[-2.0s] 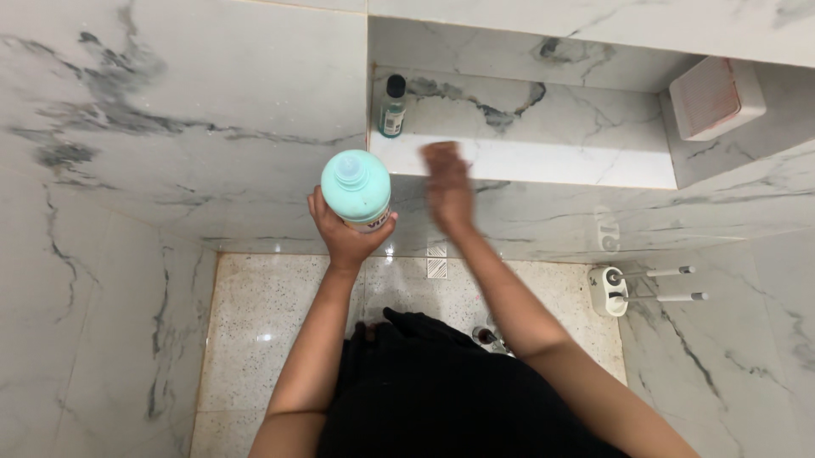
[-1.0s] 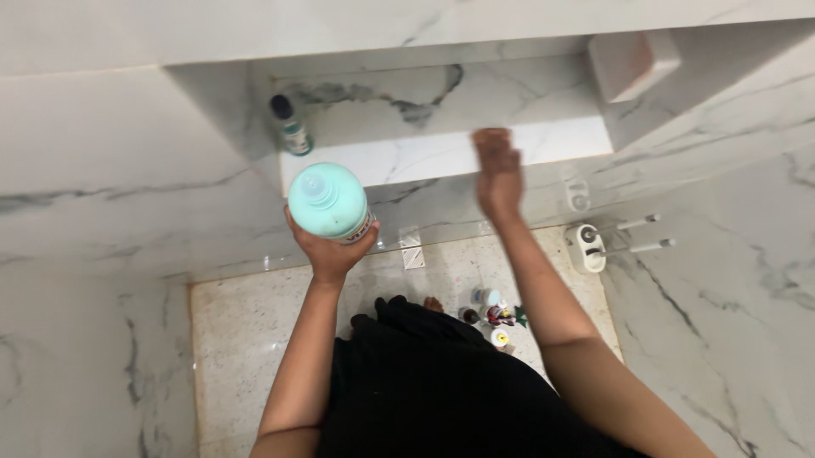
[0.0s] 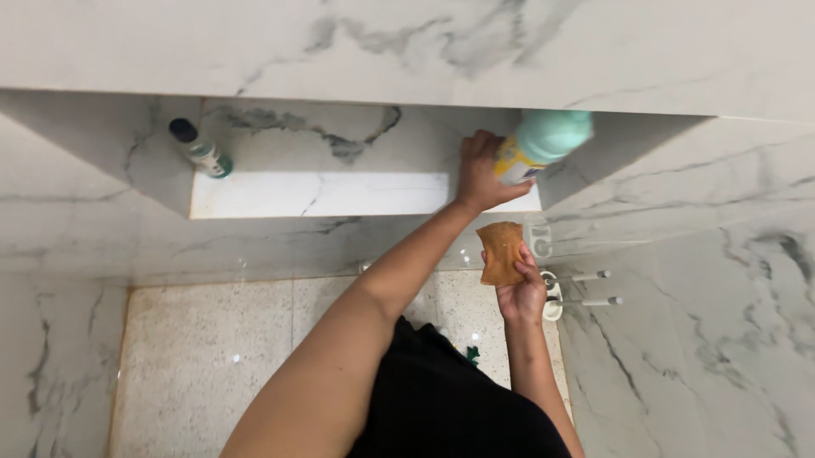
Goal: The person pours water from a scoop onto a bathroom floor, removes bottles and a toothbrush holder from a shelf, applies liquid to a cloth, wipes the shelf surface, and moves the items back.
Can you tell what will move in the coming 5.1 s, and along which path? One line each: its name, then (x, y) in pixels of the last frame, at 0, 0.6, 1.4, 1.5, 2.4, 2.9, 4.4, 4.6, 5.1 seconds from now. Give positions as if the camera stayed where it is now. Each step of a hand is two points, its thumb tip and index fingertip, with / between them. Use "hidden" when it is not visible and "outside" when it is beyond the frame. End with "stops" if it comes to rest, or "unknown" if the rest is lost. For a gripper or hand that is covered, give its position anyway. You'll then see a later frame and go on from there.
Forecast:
large mint-green cleaner bottle with yellow label: (540, 145) (525, 142) (503, 162) stops
small clear bottle with black cap: (201, 149) (201, 149) (201, 149) (201, 149) (207, 202) (174, 219) (149, 252) (154, 254) (160, 253)
orange-brown cleaning cloth: (500, 252) (457, 246) (410, 192) (374, 194) (298, 108) (212, 123) (174, 188) (175, 174) (177, 178)
left hand: (526, 180)/(506, 146) (513, 190)/(490, 146) (324, 168)/(297, 148) (262, 177)/(221, 163) (202, 205)/(170, 193) (174, 229)/(134, 212) (163, 251)/(122, 239) (169, 253)/(128, 245) (176, 252)/(136, 248)
right hand: (517, 263)/(515, 236) (466, 243)/(470, 218) (418, 218)/(413, 194) (391, 211)/(375, 187) (280, 149)/(290, 104) (213, 169)/(201, 128) (186, 200)/(167, 201) (190, 186)/(173, 189) (191, 188)/(175, 192)

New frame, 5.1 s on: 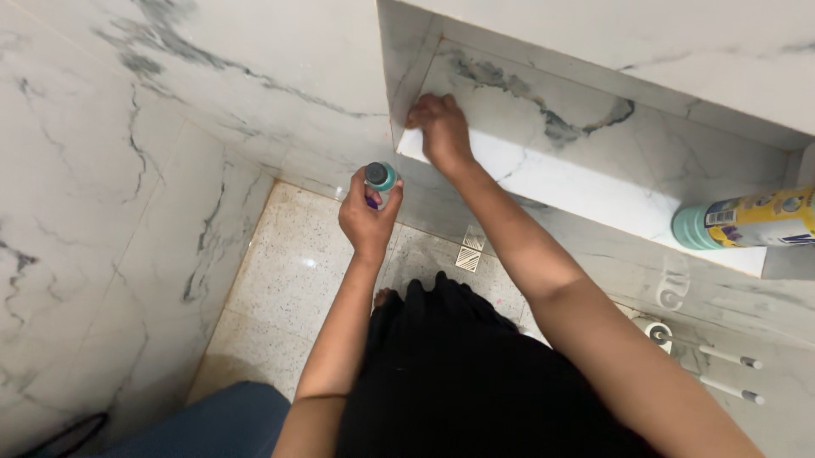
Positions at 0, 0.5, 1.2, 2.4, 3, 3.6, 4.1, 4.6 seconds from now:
small clear bottle with black cap: (379, 179) (386, 176) (388, 206) (462, 180) (449, 147) (442, 129) (350, 175) (333, 146)
orange-brown cleaning cloth: (415, 116) (470, 163) (451, 165) (552, 194) (621, 187) (512, 144) (427, 41) (431, 18)
left hand: (399, 185)/(372, 170) (407, 181)/(379, 168) (409, 207)/(382, 197) (480, 185)/(454, 167) (466, 152)/(437, 134) (457, 141)/(425, 120) (378, 178)/(353, 169) (364, 151)/(346, 142)
right hand: (422, 129)/(409, 128) (470, 188)/(455, 173) (451, 183)/(440, 169) (537, 203)/(534, 194) (601, 211)/(612, 186) (527, 153)/(531, 132) (403, 100)/(423, 56) (398, 83)/(422, 22)

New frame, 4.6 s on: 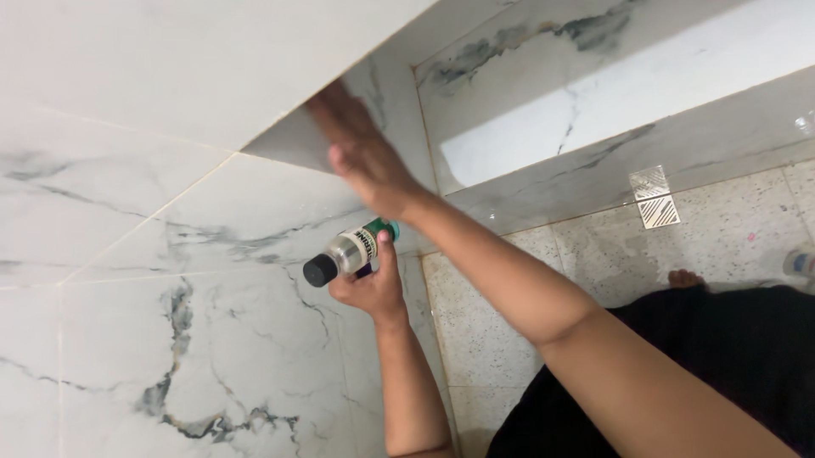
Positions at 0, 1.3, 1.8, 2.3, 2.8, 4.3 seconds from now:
small clear bottle with black cap: (352, 251) (286, 250) (317, 218) (311, 215) (332, 214) (333, 211)
orange-brown cleaning cloth: (323, 99) (332, 128) (400, 141) (407, 109) (411, 111) hidden
left hand: (382, 233)/(366, 235) (321, 235)/(282, 230) (356, 221)/(311, 200) (368, 216)/(323, 192) (378, 221)/(338, 196) (382, 213)/(336, 189)
right hand: (340, 171)/(325, 107) (343, 196)/(336, 134) (393, 195)/(394, 139) (389, 144)/(402, 98) (396, 103)/(392, 90) (332, 78)/(330, 58)

